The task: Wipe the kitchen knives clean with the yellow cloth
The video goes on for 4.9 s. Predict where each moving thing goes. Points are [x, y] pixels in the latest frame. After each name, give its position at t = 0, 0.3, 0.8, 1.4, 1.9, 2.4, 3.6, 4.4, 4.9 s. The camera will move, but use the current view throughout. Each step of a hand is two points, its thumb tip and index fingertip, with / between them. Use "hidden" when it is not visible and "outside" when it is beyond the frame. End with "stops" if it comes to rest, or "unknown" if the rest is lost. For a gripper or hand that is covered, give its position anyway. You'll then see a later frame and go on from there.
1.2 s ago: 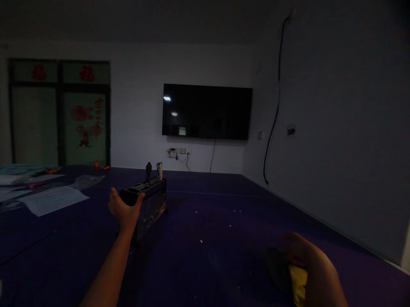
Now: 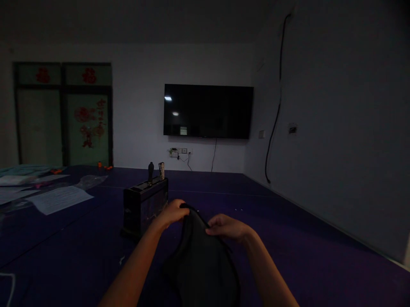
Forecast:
steel cleaver with patterned handle: [161, 171] [161, 171] [165, 168] [168, 161] [248, 256] [221, 245] [199, 239] stops
yellow and gray cloth: [202, 260] [192, 259] [211, 264] [225, 270] [229, 296] [245, 279] [211, 250] [216, 259] [214, 258]
left hand: [190, 213]/[191, 212] [182, 204]/[183, 197] [172, 171]/[170, 170] [179, 135]/[178, 136] [223, 235]/[231, 227] [214, 280]/[209, 272] [211, 284]/[207, 276] [210, 282]/[207, 276] [210, 280]/[206, 275]
right hand: [207, 231]/[209, 234] [204, 229]/[199, 247] [222, 240]/[208, 250] [219, 251]/[215, 256] [227, 240]/[216, 251] [224, 241]/[221, 243] [219, 258]/[211, 245] [217, 263]/[201, 249] [217, 270]/[197, 252]

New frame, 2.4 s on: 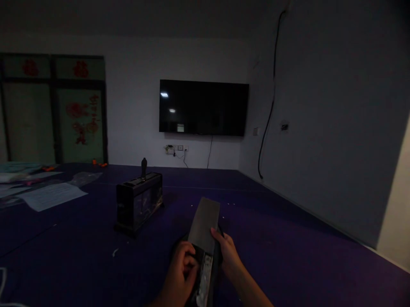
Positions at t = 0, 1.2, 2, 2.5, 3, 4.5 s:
steel cleaver with patterned handle: [204, 232] [186, 227] [185, 227] [185, 226] stops
yellow and gray cloth: [217, 256] [211, 235] [213, 242] [211, 240] stops
right hand: [210, 230]/[208, 232] [206, 246]/[198, 235] [204, 250]/[189, 239] [203, 257]/[185, 241] [201, 255]/[184, 244] [204, 256]/[186, 246]

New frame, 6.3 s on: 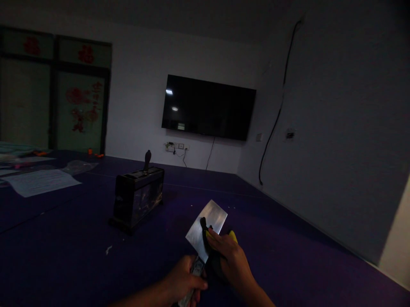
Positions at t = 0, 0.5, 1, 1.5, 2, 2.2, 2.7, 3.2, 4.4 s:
steel cleaver with patterned handle: [204, 232] [206, 235] [208, 236] [208, 237] [208, 237] [206, 238] [212, 230] [216, 229] [220, 231]
left hand: [207, 287]/[204, 272] [204, 291]/[205, 275] [206, 295]/[206, 278] [207, 297]/[205, 279] [206, 296]/[205, 278] [204, 296]/[207, 280] [206, 295]/[207, 283] [207, 297]/[207, 283] [205, 302]/[209, 281]
right hand: [227, 259]/[204, 239] [230, 251]/[213, 228] [231, 243]/[224, 218] [235, 243]/[227, 217] [231, 250]/[211, 228] [226, 252]/[206, 231] [209, 260]/[193, 247] [215, 260]/[195, 242] [214, 250]/[199, 235]

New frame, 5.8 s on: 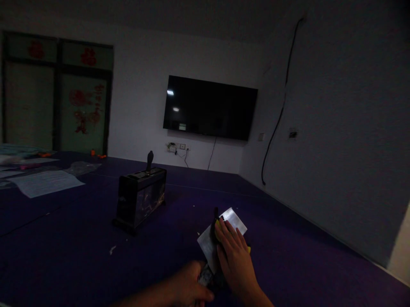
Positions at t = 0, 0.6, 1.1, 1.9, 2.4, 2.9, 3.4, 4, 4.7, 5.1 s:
steel cleaver with patterned handle: [214, 241] [224, 229] [224, 231] [223, 229] [223, 229] [216, 243] [218, 243] [223, 228] [216, 241] [219, 245]
yellow and gray cloth: [223, 244] [229, 246] [231, 245] [229, 247] [228, 246] [229, 247] [232, 248] [232, 243] [236, 238] [233, 245]
right hand: [222, 247]/[214, 226] [217, 261]/[200, 240] [216, 249]/[205, 231] [210, 260]/[197, 242] [209, 260]/[195, 242] [224, 238]/[221, 218] [229, 236]/[226, 217] [214, 251]/[205, 233] [222, 242]/[218, 222] [234, 235]/[233, 215]

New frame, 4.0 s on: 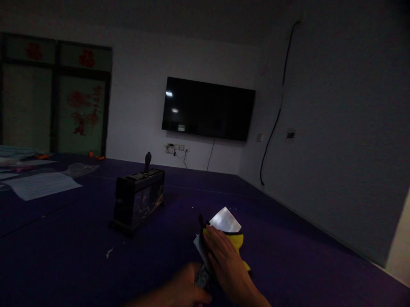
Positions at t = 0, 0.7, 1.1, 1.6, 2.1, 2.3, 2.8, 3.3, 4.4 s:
steel cleaver with patterned handle: [220, 229] [213, 243] [216, 247] [216, 246] [206, 241] [210, 232] [214, 227] [216, 228] [218, 245]
left hand: [208, 306]/[209, 288] outside/[210, 291] outside/[205, 291] outside/[204, 290] [206, 305]/[205, 282] [206, 304]/[207, 280] [210, 297]/[212, 281] [206, 300]/[208, 275] outside/[210, 293]
right hand: [212, 253]/[202, 235] [219, 244]/[215, 223] [231, 236]/[230, 216] [232, 236]/[231, 216] [215, 247]/[211, 227] [211, 253]/[205, 232] [204, 269]/[190, 247] [204, 270]/[190, 247] [238, 233]/[239, 214]

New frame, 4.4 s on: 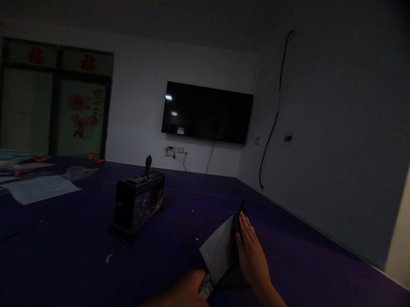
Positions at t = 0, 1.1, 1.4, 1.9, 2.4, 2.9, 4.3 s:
steel cleaver with patterned handle: [218, 248] [203, 236] [207, 229] [211, 228] [211, 228] [210, 243] [215, 252]
yellow and gray cloth: [236, 250] [230, 248] [223, 250] [223, 251] [227, 249] [234, 244] [238, 241]
left hand: outside/[211, 298] [205, 299]/[205, 280] [204, 300]/[206, 280] [205, 301]/[208, 283] [205, 303]/[206, 283] outside/[206, 291] outside/[213, 298]
right hand: [238, 237]/[239, 217] [215, 257]/[206, 236] [210, 275]/[193, 249] [207, 277]/[191, 253] [209, 262]/[199, 240] [227, 242]/[225, 222] [224, 245]/[219, 223]

